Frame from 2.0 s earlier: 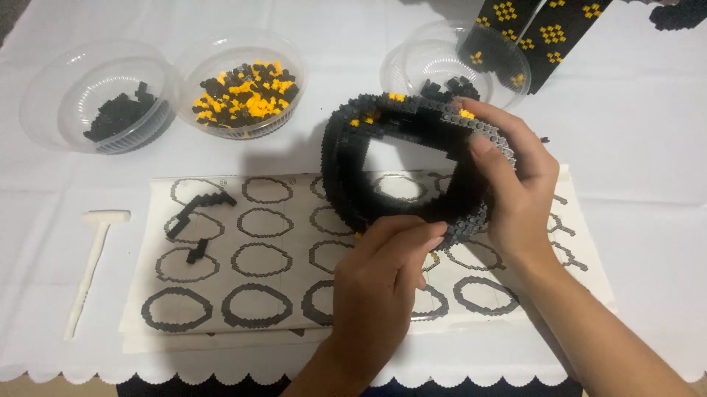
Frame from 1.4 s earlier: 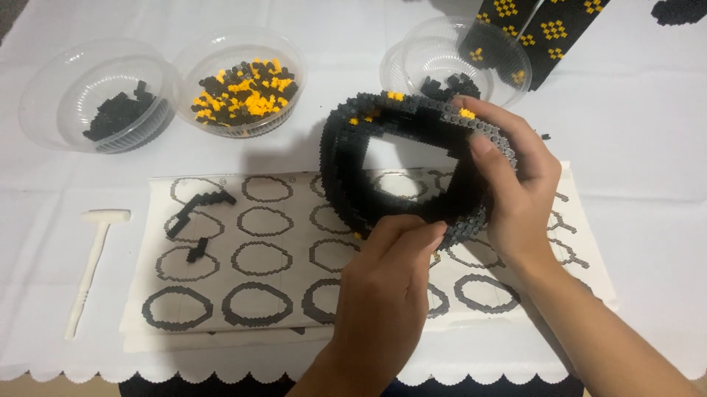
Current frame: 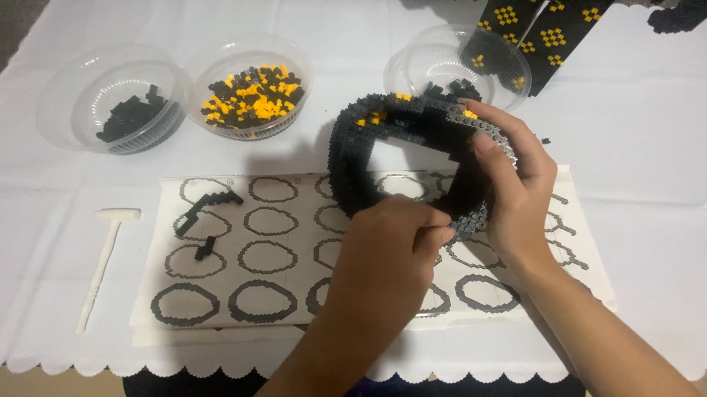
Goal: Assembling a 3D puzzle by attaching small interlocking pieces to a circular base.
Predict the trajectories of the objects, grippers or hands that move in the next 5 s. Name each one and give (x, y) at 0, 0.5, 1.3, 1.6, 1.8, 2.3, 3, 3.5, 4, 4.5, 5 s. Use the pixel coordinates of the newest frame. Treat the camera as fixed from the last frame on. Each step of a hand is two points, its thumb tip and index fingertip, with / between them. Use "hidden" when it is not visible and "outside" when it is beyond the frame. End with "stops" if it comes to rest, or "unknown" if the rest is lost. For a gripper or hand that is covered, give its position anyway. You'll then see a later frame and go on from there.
small white plastic hammer: (105, 256) (105, 256) (105, 256) (105, 256) (105, 256) (105, 256) (101, 251) (263, 258) (453, 266) (473, 254) (482, 258)
left hand: (446, 228)/(447, 230) (434, 231)/(458, 210) (450, 222)/(465, 206) (438, 227)/(459, 192) (436, 225)/(456, 189) (159, 257)/(150, 237) (155, 268)/(120, 253) (231, 291)/(230, 288) (408, 302)/(414, 278) (428, 288)/(433, 270) (432, 287)/(444, 265)
right hand: (480, 136)/(466, 109) (482, 139)/(468, 112) (485, 136)/(469, 113) (486, 131)/(473, 109) (481, 130)/(471, 108) (483, 132)/(466, 106) (477, 135)/(463, 109) (479, 135)/(462, 107) (484, 136)/(465, 109) (497, 128)/(465, 110) (499, 130)/(467, 109)

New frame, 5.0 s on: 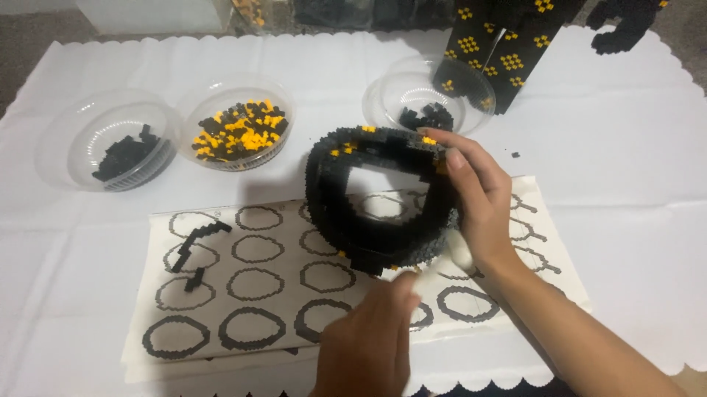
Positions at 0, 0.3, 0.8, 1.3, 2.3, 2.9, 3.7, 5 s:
small white plastic hammer: (433, 271) (442, 270) (228, 216) (110, 238) (131, 256) (125, 270) stops
left hand: (405, 302)/(416, 280) (415, 301)/(416, 279) (203, 242)/(217, 244) (97, 265)/(90, 238) (154, 243)/(139, 226) (318, 153)/(325, 128) (323, 172)/(325, 134) (323, 173)/(326, 138)
right hand: (451, 154)/(425, 136) (470, 151)/(426, 135) (466, 151)/(424, 137) (467, 151)/(425, 136) (467, 151)/(424, 136) (486, 145)/(424, 136) (480, 136)/(424, 138) (476, 135)/(420, 138)

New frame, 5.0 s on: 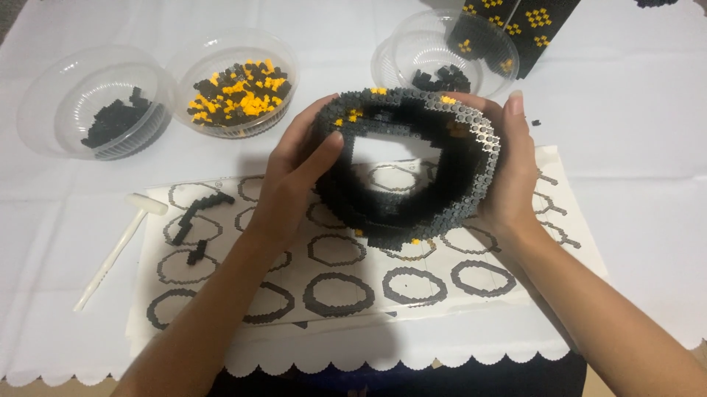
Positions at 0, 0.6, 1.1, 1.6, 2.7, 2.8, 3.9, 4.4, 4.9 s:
black and yellow block ring: (405, 167) (405, 166) (405, 165) (403, 165) (405, 167) (404, 167) (416, 153) (418, 153) (427, 153)
left hand: (337, 137)/(338, 99) (338, 137)/(339, 98) (337, 136)/(338, 99) (336, 138)/(335, 100) (337, 139)/(336, 101) (337, 139)/(336, 101) (204, 90)/(240, 97) (242, 182)/(237, 197) (250, 188)/(248, 198)
right hand: (516, 94)/(445, 100) (524, 93)/(449, 99) (523, 91)/(450, 104) (512, 90)/(441, 103) (510, 90)/(439, 96) (509, 91)/(441, 99) (479, 117)/(452, 91) (475, 118)/(454, 91) (483, 122)/(468, 95)

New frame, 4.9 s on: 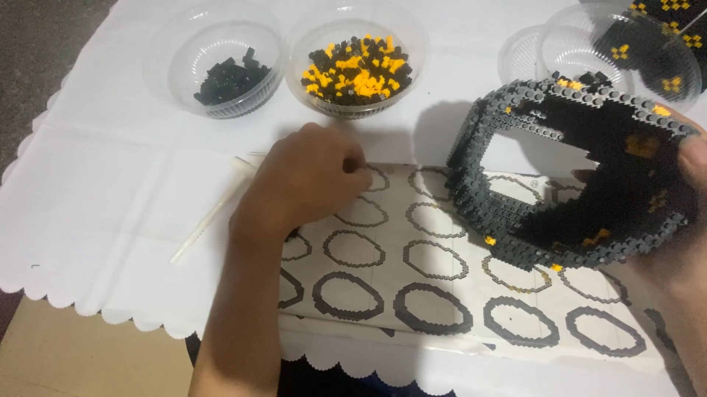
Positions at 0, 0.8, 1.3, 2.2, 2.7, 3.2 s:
left hand: (363, 175)/(355, 185) (355, 174)/(355, 188) (462, 150)/(453, 109) (468, 161)/(473, 118) (462, 155)/(467, 123) (273, 169)/(276, 150)
right hand: (689, 153)/(648, 113) (697, 144)/(654, 109) outside/(646, 107) (703, 145)/(655, 104) outside/(653, 107) (692, 149)/(644, 109)

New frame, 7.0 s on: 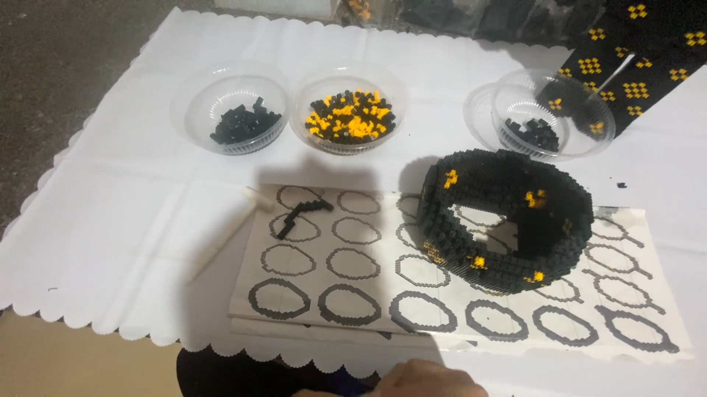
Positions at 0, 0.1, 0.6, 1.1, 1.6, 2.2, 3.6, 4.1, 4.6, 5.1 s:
black and yellow block ring: (506, 221) (506, 221) (506, 221) (516, 221) (510, 230) (528, 237) (530, 236) (526, 237) (518, 234) (515, 234)
left hand: outside outside/(260, 390) (326, 373)/(333, 352) (473, 291)/(484, 287) (532, 302)/(537, 283) (553, 301)/(557, 305) (548, 295)/(562, 302) (544, 294)/(555, 308) (523, 297)/(533, 311) (246, 254)/(218, 229)

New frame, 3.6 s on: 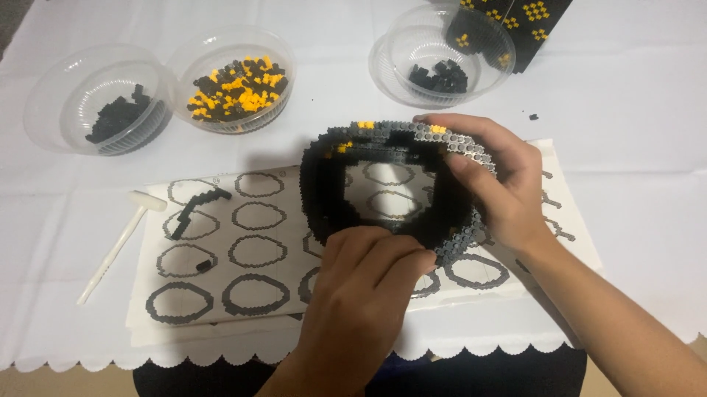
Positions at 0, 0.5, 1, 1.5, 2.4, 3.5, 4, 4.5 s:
black and yellow block ring: (398, 195) (396, 196) (397, 194) (396, 194) (396, 195) (396, 196) (402, 184) (404, 178)
small white plastic hammer: (123, 238) (123, 238) (123, 238) (126, 235) (430, 290) (408, 301) (130, 251) (129, 210)
left hand: (414, 255)/(425, 260) (417, 254)/(424, 267) (413, 258)/(422, 272) (135, 267)/(97, 246) (389, 342)/(398, 333) (373, 343)/(390, 317) (126, 301)/(127, 282) (177, 245)/(155, 209)
right hand: (456, 159)/(430, 121) (456, 158)/(429, 124) (455, 150)/(430, 121) (452, 145)/(430, 119) (452, 147)/(431, 121) (452, 147)/(432, 125) (451, 135)/(431, 123) (447, 130)/(428, 119)

